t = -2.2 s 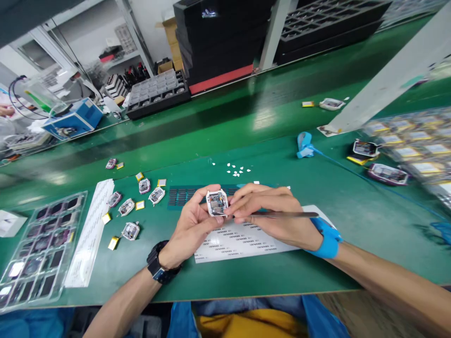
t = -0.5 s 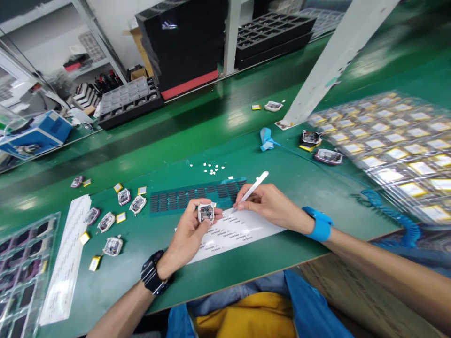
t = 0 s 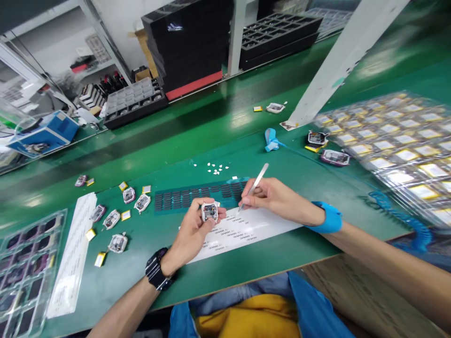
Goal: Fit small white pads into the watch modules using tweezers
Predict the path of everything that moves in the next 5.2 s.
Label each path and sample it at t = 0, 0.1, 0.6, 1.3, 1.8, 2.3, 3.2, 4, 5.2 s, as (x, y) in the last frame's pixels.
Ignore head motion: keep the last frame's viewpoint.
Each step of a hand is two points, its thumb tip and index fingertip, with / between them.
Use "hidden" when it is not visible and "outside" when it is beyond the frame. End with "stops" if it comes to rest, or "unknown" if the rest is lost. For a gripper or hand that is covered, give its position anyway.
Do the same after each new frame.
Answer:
metal tweezers: (254, 186) (258, 182) (257, 214) (252, 210) (239, 138) (228, 162) (232, 163) hidden hidden
white watch module with battery: (209, 212) (204, 209) (188, 216) (189, 216) (175, 166) (123, 164) stops
pink watch module with battery: (129, 195) (129, 195) (129, 195) (129, 195) (129, 195) (129, 195) (160, 193) (195, 211) (193, 212)
left hand: (222, 215)/(212, 202) (217, 213)/(206, 200) (213, 223)/(199, 198) (208, 216)/(201, 197) (183, 167)/(178, 154) (143, 166)/(140, 162) (171, 191)/(155, 174) (202, 209)/(205, 198) (202, 205)/(198, 202)
right hand: (237, 201)/(243, 201) (237, 195)/(243, 195) (219, 213)/(232, 215) (217, 213)/(225, 215) (213, 151)/(221, 151) (214, 168)/(218, 174) (211, 172)/(215, 177) (203, 200)/(201, 205) (214, 179)/(207, 182)

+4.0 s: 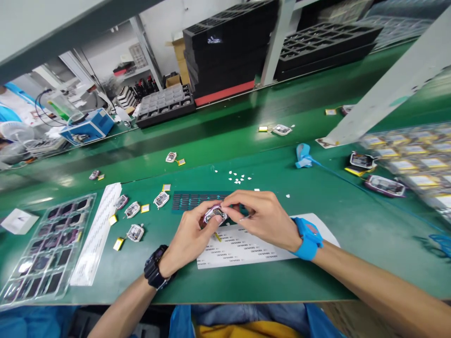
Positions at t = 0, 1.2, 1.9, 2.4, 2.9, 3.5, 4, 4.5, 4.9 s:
metal tweezers: hidden hidden (238, 226) (239, 225) (247, 209) (243, 202) (233, 229) (238, 231) (304, 202)
pink watch module with battery: (214, 216) (211, 216) (213, 217) (213, 216) (214, 219) (216, 216) (218, 220) (218, 217) (204, 201)
left hand: (221, 215)/(225, 205) (222, 211)/(217, 208) (226, 216)/(218, 210) (225, 214)/(219, 211) (221, 215)/(217, 213) (219, 210)/(217, 209) (219, 211)/(221, 212) (224, 213)/(220, 202) (209, 202)/(205, 197)
right hand: (225, 206)/(221, 210) (237, 187)/(228, 189) (224, 211)/(216, 214) (224, 211)/(220, 219) (219, 211)/(220, 216) (222, 207)/(220, 212) (224, 211)/(220, 217) (225, 212)/(219, 214) (287, 193)/(278, 224)

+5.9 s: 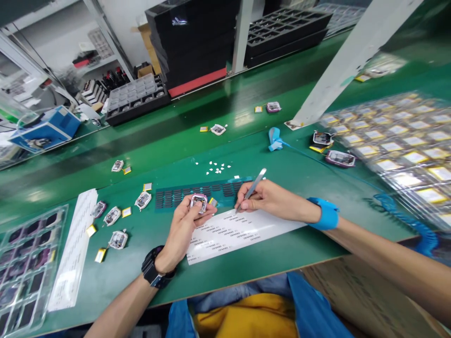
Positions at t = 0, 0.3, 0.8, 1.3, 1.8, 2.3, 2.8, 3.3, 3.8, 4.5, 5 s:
metal tweezers: (250, 191) (249, 190) (248, 184) (247, 204) (246, 207) (259, 194) (225, 179) (218, 178) (229, 183) (227, 188) (233, 186)
pink watch module with battery: (199, 204) (198, 203) (197, 203) (198, 211) (199, 212) (187, 205) (186, 194) (186, 192) (203, 205) (205, 207) (201, 204)
left hand: (205, 199)/(202, 201) (205, 199)/(202, 201) (200, 199)/(198, 189) (199, 205)/(199, 194) (200, 207)/(201, 195) (198, 203)/(190, 190) (195, 193)/(190, 183) (193, 191)/(188, 182) (201, 196)/(208, 190) (202, 197)/(211, 190) (209, 214)/(207, 188)
right hand: (236, 208)/(240, 205) (234, 209)/(239, 204) (234, 197)/(243, 194) (216, 208)/(227, 209) (212, 210)/(223, 212) (225, 196)/(235, 197) (209, 191)/(212, 190) (206, 190)/(216, 189) (208, 198)/(214, 199) (208, 202)/(212, 206) (211, 204)/(214, 203)

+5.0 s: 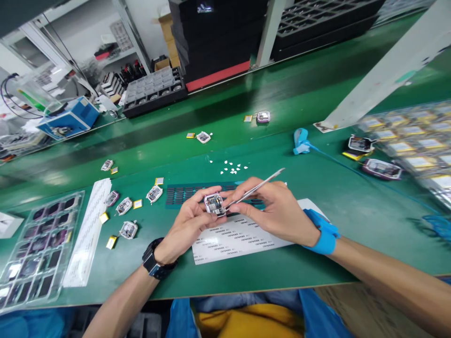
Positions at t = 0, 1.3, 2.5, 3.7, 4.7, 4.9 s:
metal tweezers: (254, 190) (256, 193) (267, 204) (259, 169) (234, 191) (229, 209)
pink watch module with battery: (215, 205) (210, 208) (214, 211) hidden (129, 157) (129, 157)
white watch module with battery: (203, 137) (203, 137) (203, 137) (178, 144) (205, 207) (207, 210)
left hand: (223, 216)/(222, 188) (224, 224)/(219, 191) (227, 224)/(222, 197) (183, 151)/(184, 139) (218, 212)/(213, 195) (219, 213)/(216, 200)
right hand: (227, 206)/(230, 205) (230, 211)/(239, 206) (232, 213)/(239, 220) (234, 177)/(239, 180) (214, 191)/(208, 198) (222, 195)/(210, 203)

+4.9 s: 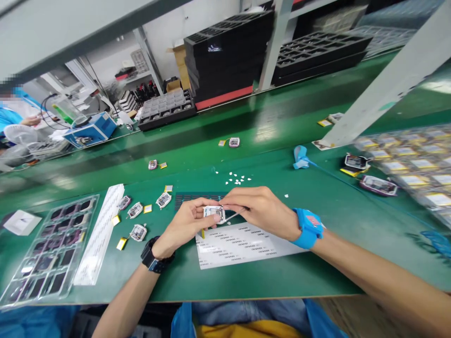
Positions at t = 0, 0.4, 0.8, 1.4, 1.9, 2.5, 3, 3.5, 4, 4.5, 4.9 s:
metal tweezers: (234, 215) (236, 225) (237, 224) (242, 202) (244, 204) (246, 177) (233, 218) (239, 194) (238, 213) (236, 222) (233, 224)
white watch module with battery: (214, 214) (220, 216) (220, 214) (218, 213) (219, 212) (213, 208) (211, 205) (216, 207) (218, 217) stops
left hand: (225, 218)/(222, 207) (231, 227)/(225, 212) (232, 229)/(225, 210) (230, 226)/(223, 208) (226, 214)/(224, 205) (222, 210)/(218, 198) (214, 207)/(212, 194) (218, 212)/(218, 195) (225, 209)/(224, 209) (230, 222)/(231, 215) (227, 217)/(226, 206)
right hand: (228, 202)/(217, 209) (229, 210)/(219, 213) (230, 210)/(221, 216) (228, 202)/(227, 208) (227, 204)/(226, 212) (243, 179)/(235, 180) (223, 206)/(217, 205) (222, 204)/(225, 206) (232, 202)/(222, 209) (239, 203)/(226, 210) (227, 205)/(223, 211)

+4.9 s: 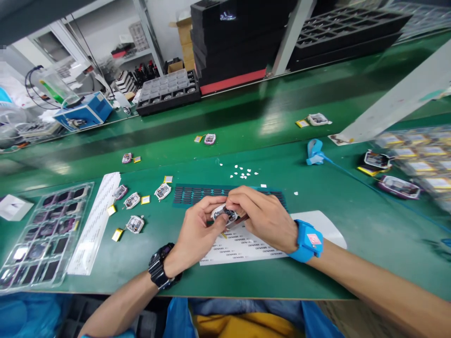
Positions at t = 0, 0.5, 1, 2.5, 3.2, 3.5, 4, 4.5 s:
metal tweezers: (238, 222) (235, 225) (247, 215) (242, 201) (237, 229) (298, 197) (283, 206) (277, 204)
white watch module with battery: (223, 214) (222, 215) (221, 216) (221, 220) (226, 222) (226, 205) (222, 200) (232, 210)
left hand: (232, 213)/(231, 202) (228, 212)/(229, 204) (229, 212)/(227, 209) (229, 216)/(225, 216) (231, 211)/(223, 205) (225, 209)/(230, 194) (226, 195)/(218, 192) (236, 205)/(226, 201)
right hand: (233, 201)/(228, 207) (233, 204)/(225, 208) (229, 203)/(227, 207) (229, 213)/(225, 216) (230, 214)/(227, 218) (291, 183)/(265, 216) (264, 215)/(268, 216) (259, 214)/(264, 214)

